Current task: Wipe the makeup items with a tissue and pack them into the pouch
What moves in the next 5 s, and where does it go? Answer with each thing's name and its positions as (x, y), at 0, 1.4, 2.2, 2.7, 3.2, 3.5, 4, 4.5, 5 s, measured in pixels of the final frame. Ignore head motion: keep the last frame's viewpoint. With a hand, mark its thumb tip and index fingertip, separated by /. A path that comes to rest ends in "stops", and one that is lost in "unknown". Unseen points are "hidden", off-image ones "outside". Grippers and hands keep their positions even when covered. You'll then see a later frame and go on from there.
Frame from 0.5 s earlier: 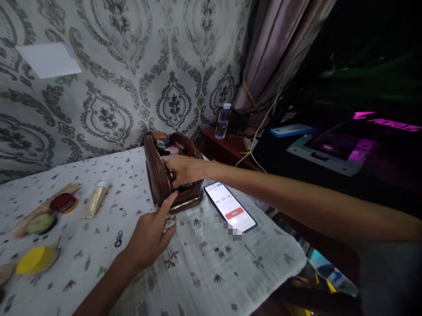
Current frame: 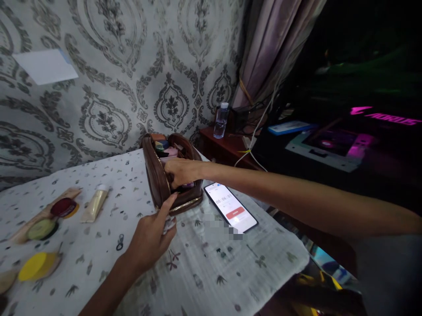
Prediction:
left hand: (172, 222)/(176, 194) (171, 223)/(175, 194) (172, 223)/(176, 194) (172, 223)/(176, 194) (173, 223)/(175, 195) (173, 223)/(175, 194) (164, 218)/(173, 192) (149, 200)/(161, 178) (144, 200)/(158, 180)

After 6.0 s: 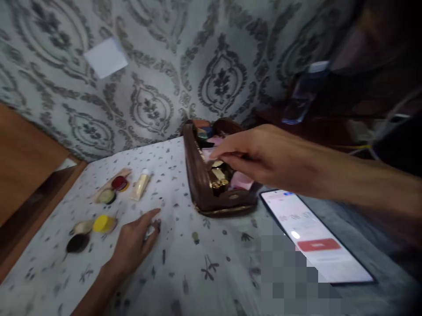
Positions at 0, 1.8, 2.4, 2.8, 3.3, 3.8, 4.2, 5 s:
yellow-lidded jar: (104, 224) (104, 224) (104, 224) (120, 229) (145, 238) (151, 244) (150, 235) (163, 277)
small cream jar with gold band: (82, 228) (87, 227) (109, 237) (127, 246) stops
white tissue: (152, 230) (77, 224) (120, 259) (100, 234) (126, 261) (129, 230) (124, 277) (132, 291)
left hand: (152, 227)/(158, 212) (87, 224)/(85, 222) (123, 256)/(125, 246) (100, 231)/(107, 220) (128, 254)/(133, 245) (138, 226)/(144, 228) (119, 235)/(144, 229) (153, 224)/(169, 227)

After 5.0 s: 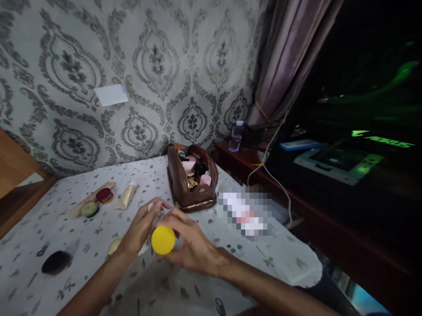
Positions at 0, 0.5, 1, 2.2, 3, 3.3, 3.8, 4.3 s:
yellow-lidded jar: (164, 240) (206, 157) (191, 173) hidden (189, 174) (189, 174) hidden hidden
black round jar: (57, 262) (57, 262) (57, 262) (57, 262) (57, 262) (57, 262) (57, 262) (63, 254)
white tissue: (146, 244) (178, 173) (177, 176) hidden hidden (174, 182) (142, 200) (44, 250)
left hand: (161, 199)/(167, 207) (185, 172)/(185, 171) (182, 173)/(185, 169) (178, 178)/(186, 170) (177, 181)/(186, 170) (178, 181)/(187, 170) (149, 198)/(149, 182) (59, 236)/(56, 229)
right hand: (159, 254)/(151, 230) (204, 163)/(205, 151) (194, 176)/(190, 172) (189, 179)/(186, 182) (198, 184)/(200, 186) (194, 184)/(192, 186) (196, 179)/(199, 185) (180, 202)/(176, 207)

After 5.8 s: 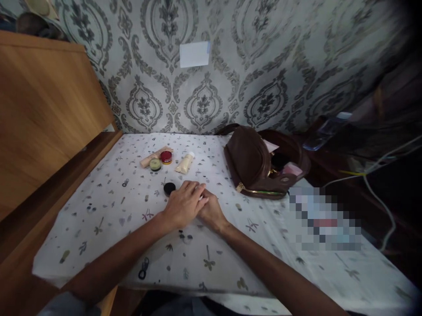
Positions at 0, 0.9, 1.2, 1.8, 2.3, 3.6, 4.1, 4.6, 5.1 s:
small cream jar with gold band: hidden (203, 184) (203, 185) (256, 184) (320, 176) hidden (274, 158) (275, 158) hidden
white tissue: (201, 197) (197, 198) (195, 199) (247, 200) (276, 179) (265, 167) (255, 167) (246, 167) (215, 212)
left hand: (204, 195)/(206, 186) (204, 172)/(203, 181) (206, 170)/(200, 180) (261, 163)/(248, 187) (288, 164)/(283, 163) (262, 163)/(277, 157) (268, 162)/(278, 152) (253, 165)/(248, 156) (219, 189)/(211, 184)
right hand: (188, 202)/(191, 196) (198, 191)/(199, 178) (206, 191)/(202, 181) (268, 192)/(258, 177) (338, 181)/(318, 171) (269, 166)/(259, 163) (280, 160)/(271, 159) (289, 162)/(269, 155) (314, 164)/(296, 159)

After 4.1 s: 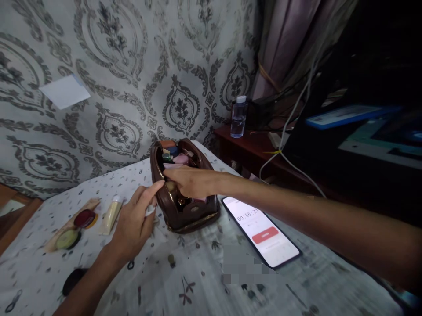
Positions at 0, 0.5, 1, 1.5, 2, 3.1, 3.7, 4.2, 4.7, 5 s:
black round jar: (74, 281) (74, 281) (74, 281) (74, 281) (74, 281) hidden (137, 268) (136, 271) (136, 262) (129, 269)
red and gold jar: (85, 219) (85, 219) (85, 219) (85, 219) (85, 219) (85, 219) (85, 219) (85, 216) (92, 237) (108, 286)
white tissue: (143, 215) (131, 220) outside outside outside (120, 295) (99, 261) (88, 265) (78, 270) outside
left hand: (153, 203)/(163, 184) (139, 215)/(139, 198) (100, 275)/(105, 260) outside/(120, 307) outside/(91, 306) (118, 277)/(121, 281) (93, 249)/(102, 235) (90, 218)/(81, 214) (69, 237)/(86, 235) (78, 297)/(101, 282)
right hand: (177, 187)/(168, 190) (185, 186)/(165, 185) (173, 205)/(159, 201) outside outside (115, 311)/(111, 294) (128, 289)/(123, 270) (126, 294)/(122, 262) (134, 276)/(125, 253) outside/(98, 269)

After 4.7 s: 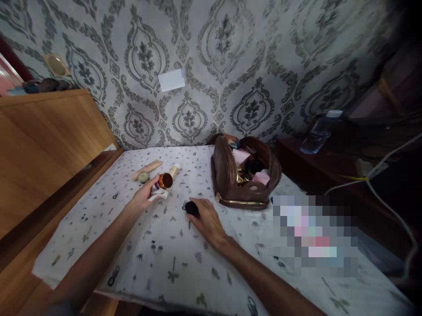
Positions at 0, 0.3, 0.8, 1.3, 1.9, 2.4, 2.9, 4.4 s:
red and gold jar: (165, 181) (179, 209) (169, 223) (163, 230) (163, 222) (168, 217) (168, 226) (171, 226)
white tissue: (158, 194) (169, 221) (149, 226) (160, 216) (152, 222) (155, 233) (159, 220) (162, 225)
left hand: (160, 173)/(163, 177) (176, 201)/(180, 203) (147, 229)/(154, 217) (161, 214)/(161, 213) (163, 220)/(162, 220) (160, 236)/(160, 231) (158, 221)/(163, 210) (173, 237)/(158, 230)
right hand: (190, 215)/(187, 199) (176, 218)/(179, 196) (159, 233)/(169, 214) (157, 241)/(163, 223) (157, 235)/(167, 215) (166, 224)/(171, 209) (164, 238)/(167, 206) (165, 239)/(170, 206)

